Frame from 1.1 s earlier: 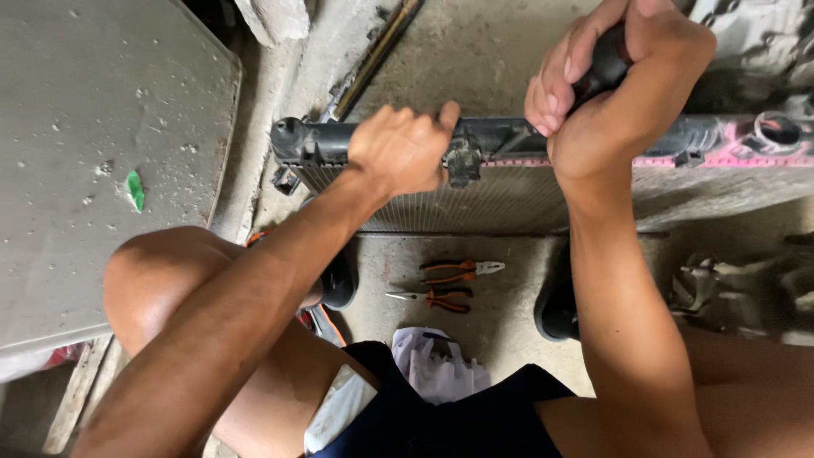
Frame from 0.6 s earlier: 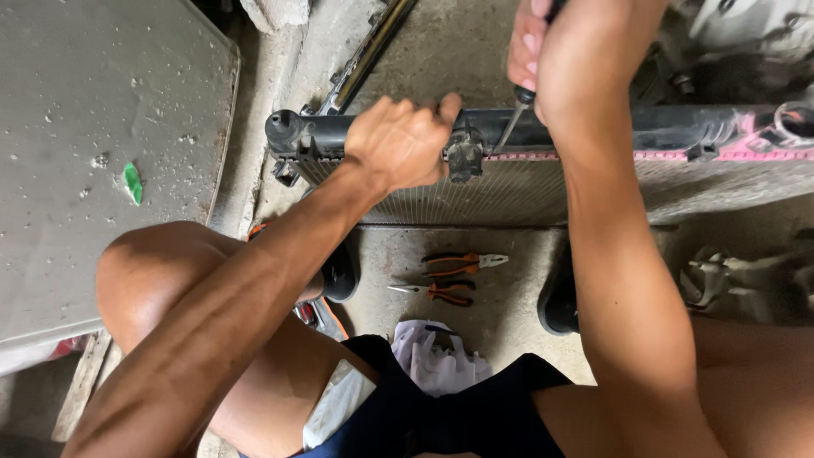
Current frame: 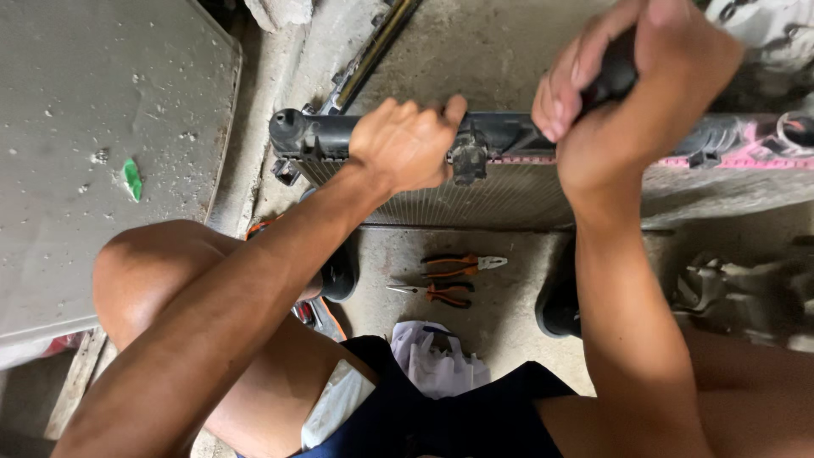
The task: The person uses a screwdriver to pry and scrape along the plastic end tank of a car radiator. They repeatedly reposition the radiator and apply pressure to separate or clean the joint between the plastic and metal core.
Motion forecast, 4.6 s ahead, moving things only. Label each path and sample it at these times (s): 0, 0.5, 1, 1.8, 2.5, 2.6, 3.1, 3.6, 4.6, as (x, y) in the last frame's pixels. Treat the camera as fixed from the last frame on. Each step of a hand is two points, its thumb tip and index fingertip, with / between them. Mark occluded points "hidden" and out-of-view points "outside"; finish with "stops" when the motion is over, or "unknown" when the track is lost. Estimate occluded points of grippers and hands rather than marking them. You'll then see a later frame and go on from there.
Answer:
black-handled screwdriver: (582, 102) (567, 162) (579, 97) (586, 93) (592, 89) (586, 84) (552, 74) (609, 114) (607, 112)
right hand: (675, 7)/(591, 92) (639, 134)/(569, 162) (654, 11)/(592, 78) unknown

